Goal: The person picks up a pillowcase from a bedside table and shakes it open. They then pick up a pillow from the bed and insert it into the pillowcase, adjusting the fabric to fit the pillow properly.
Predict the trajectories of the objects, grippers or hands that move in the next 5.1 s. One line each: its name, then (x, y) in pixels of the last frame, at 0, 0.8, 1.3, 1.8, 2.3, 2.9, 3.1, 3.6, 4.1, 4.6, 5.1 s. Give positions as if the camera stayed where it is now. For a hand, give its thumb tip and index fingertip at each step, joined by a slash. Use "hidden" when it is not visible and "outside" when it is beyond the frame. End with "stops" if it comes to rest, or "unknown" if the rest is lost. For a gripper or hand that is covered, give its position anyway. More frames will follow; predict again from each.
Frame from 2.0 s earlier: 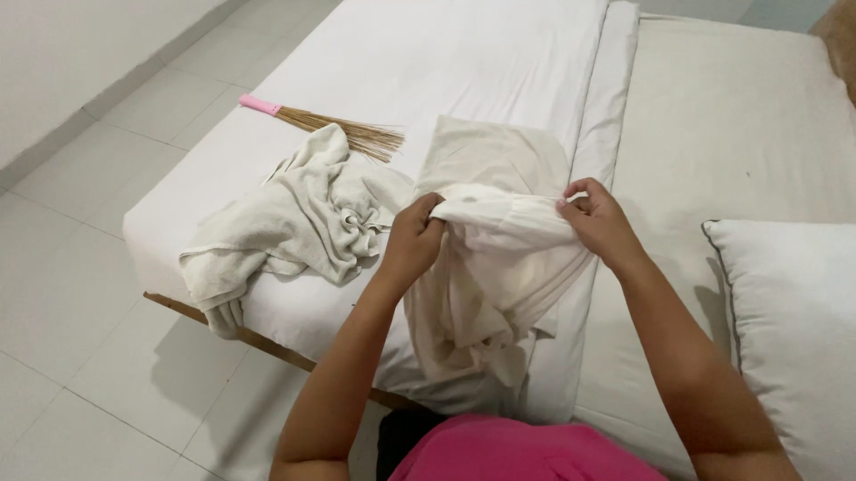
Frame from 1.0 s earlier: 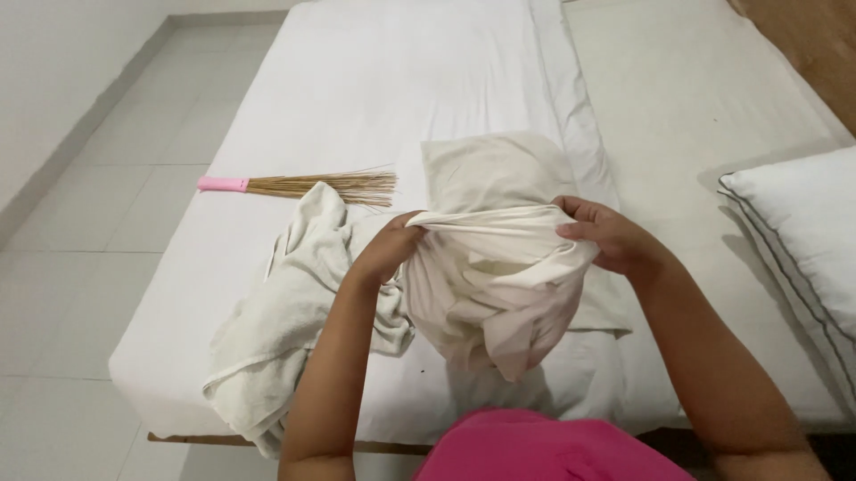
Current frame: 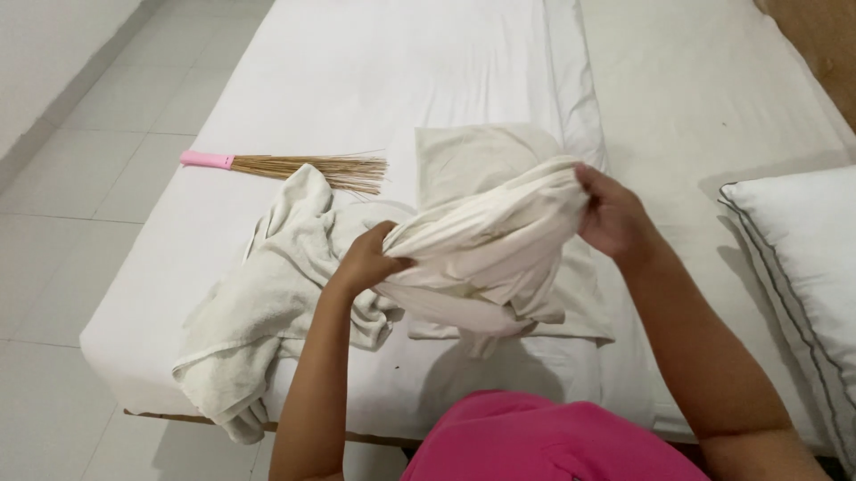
cream pillowcase: (488, 254) (464, 269) (464, 261) (508, 225) (508, 217) (524, 225) (523, 227) (528, 249) (520, 232) (470, 254) (458, 242)
left hand: (412, 260)/(402, 228) (464, 200)/(464, 183) (480, 169)/(487, 183) (372, 202)/(376, 186) (457, 230)/(440, 185) (469, 215)/(473, 203) (470, 177)/(477, 169) (504, 206)/(496, 190) (447, 195)/(458, 181) (452, 186)/(459, 165) (365, 190)/(369, 183)
right hand: (581, 163)/(552, 166) (474, 291)/(461, 256) (506, 235)/(503, 216) (627, 120)/(611, 140) (595, 133)/(571, 166) (616, 117)/(641, 125) (628, 114)/(636, 98) (546, 170)/(538, 173) (625, 151)/(623, 145) (489, 248)/(491, 217) (558, 192)/(562, 177)

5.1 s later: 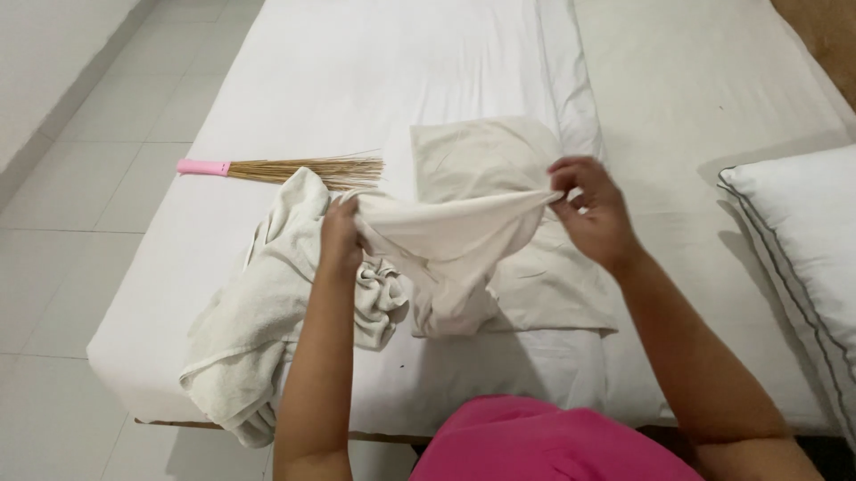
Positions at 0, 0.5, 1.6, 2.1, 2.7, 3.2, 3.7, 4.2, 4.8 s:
cream pillowcase: (452, 251) (498, 288) (538, 105) (520, 236) (561, 262) (703, 274) (547, 272) (576, 276) (576, 255)
left hand: (356, 201)/(360, 193) (479, 227)/(480, 212) (348, 49)/(364, 37) (498, 291)/(505, 280) (540, 260)/(498, 232) (521, 197)/(532, 193) (561, 222)/(568, 200) (468, 286)/(459, 237) (545, 171)/(563, 175)
right hand: (551, 198)/(554, 183) (485, 216)/(487, 208) (767, 61)/(770, 61) (539, 330)/(545, 270) (620, 249)/(607, 240) outside (608, 233)/(594, 225) (651, 189)/(613, 187) (607, 246)/(615, 198)

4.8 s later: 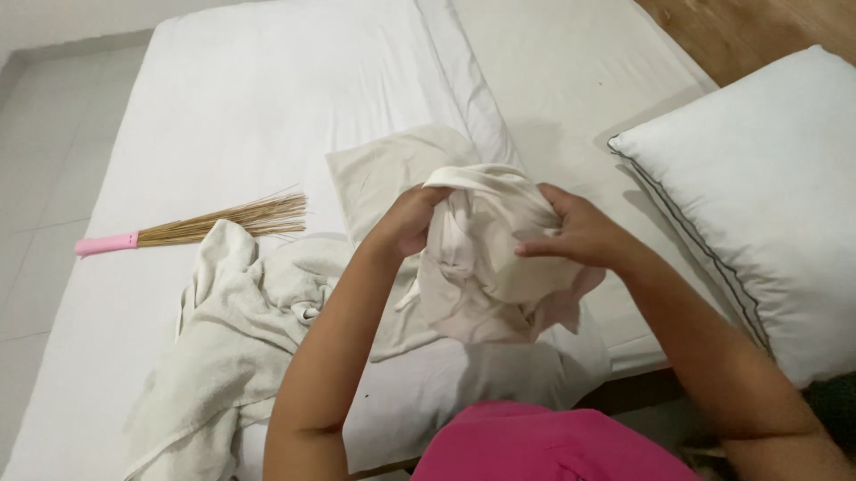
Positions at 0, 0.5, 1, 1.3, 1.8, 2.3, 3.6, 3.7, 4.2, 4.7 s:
cream pillowcase: (495, 261) (496, 253) (468, 296) (490, 285) (468, 305) (467, 277) (423, 256) (425, 260) (416, 294) (391, 298)
left hand: (451, 185)/(469, 185) (418, 241)/(415, 232) (483, 241)/(485, 213) (460, 259)/(454, 252) (493, 279)/(482, 263) (388, 234)/(355, 207) (322, 206)/(328, 208) (363, 206)/(341, 188) (399, 195)/(405, 193) (299, 207)/(307, 191)
right hand: (517, 249)/(517, 200) (556, 201)/(535, 199) (497, 271)/(489, 256) (528, 249)/(518, 236) (483, 287)/(479, 268) (527, 252)/(518, 252) (514, 196)/(519, 189) (491, 194)/(496, 190) (423, 241)/(423, 247) (379, 223)/(372, 214)

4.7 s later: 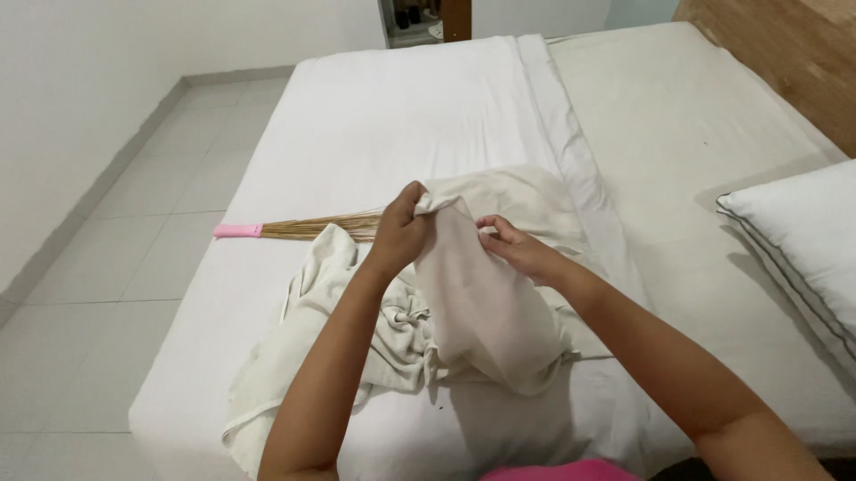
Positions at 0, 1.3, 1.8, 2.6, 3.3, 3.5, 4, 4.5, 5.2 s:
cream pillowcase: (484, 305) (461, 268) (488, 286) (556, 331) (555, 305) (504, 329) (482, 124) (487, 238) (498, 252)
left hand: (422, 211)/(431, 199) (326, 218)/(313, 227) (373, 244)/(361, 222) (579, 281)/(566, 283) (359, 300)/(363, 297) (379, 265)/(376, 258) (326, 93)/(327, 72) (398, 310)/(398, 303) (453, 373)/(448, 361)
right hand: (480, 237)/(472, 230) (596, 187)/(582, 177) (628, 201)/(604, 208) (602, 269)/(605, 260) (764, 210)/(755, 245) (603, 205)/(601, 215) (711, 43)/(699, 38) (610, 296)/(612, 297) (614, 368)/(618, 360)

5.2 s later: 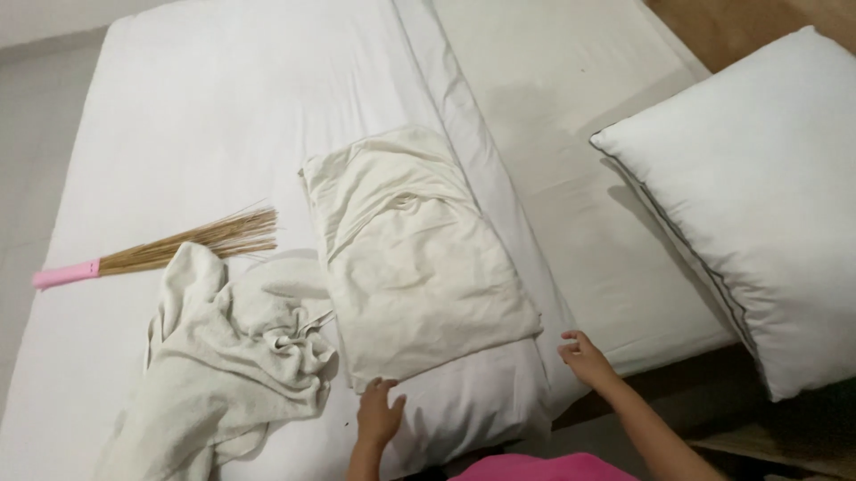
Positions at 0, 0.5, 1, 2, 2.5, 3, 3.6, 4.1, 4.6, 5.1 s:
cream pillowcase: (415, 261) (415, 261) (415, 261) (415, 261) (415, 261) (415, 261) (415, 261) (415, 261) (415, 261) (434, 244)
white pillow with dark piping: (749, 194) (749, 194) (749, 194) (855, 211) (853, 222) (853, 215) (648, 299) (617, 333) (638, 304) (622, 298)
left hand: (403, 397)/(395, 383) (525, 344)/(524, 323) (734, 302)/(745, 271) (803, 158)/(780, 128) (693, 202)/(659, 223) (657, 242)/(656, 254) (535, 340)/(537, 357) (513, 361)/(511, 377) (539, 331)/(530, 335) (404, 342)/(380, 338)
right hand: (560, 348)/(562, 336) (666, 352)/(671, 335) (839, 308)/(853, 295) outside outside outside (728, 241)/(732, 247) (707, 278)/(711, 286) (666, 251)/(679, 237) (571, 285)/(582, 251)

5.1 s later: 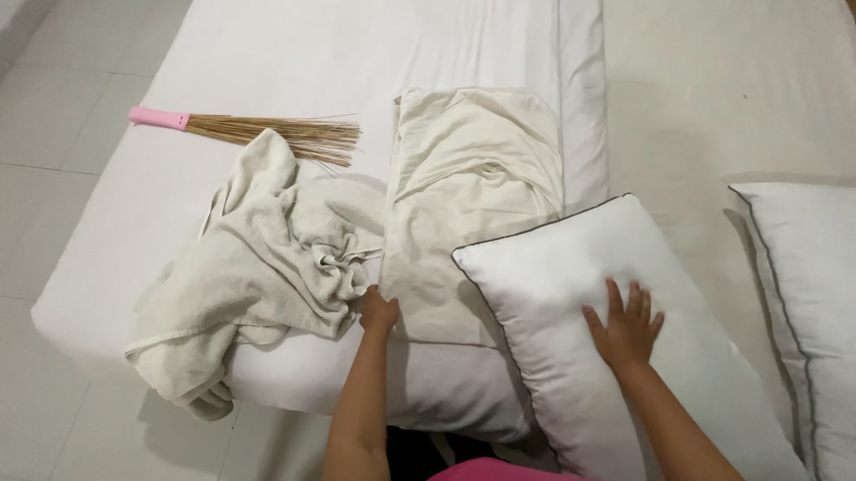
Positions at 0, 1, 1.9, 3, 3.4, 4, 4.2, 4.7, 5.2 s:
cream pillowcase: (461, 214) (413, 216) (333, 245) (374, 247) (348, 255) (350, 256) (349, 254) (349, 259) (334, 254)
white pillow with dark piping: (629, 347) (610, 329) stops
left hand: (396, 298)/(376, 286) (339, 248)/(355, 254) (258, 304)/(270, 291) (376, 204)/(364, 164) (369, 320)/(361, 292) (349, 335)/(342, 336) (363, 320)/(362, 307) (360, 338)/(350, 316) (330, 290)/(329, 276)
right hand: (583, 309)/(611, 279) (455, 270)/(478, 241) (327, 284)/(328, 272) (489, 230)/(500, 216) (412, 305)/(412, 285) (408, 334)/(423, 324) (428, 310)/(435, 294) (427, 288)/(426, 277) (402, 304)/(406, 289)

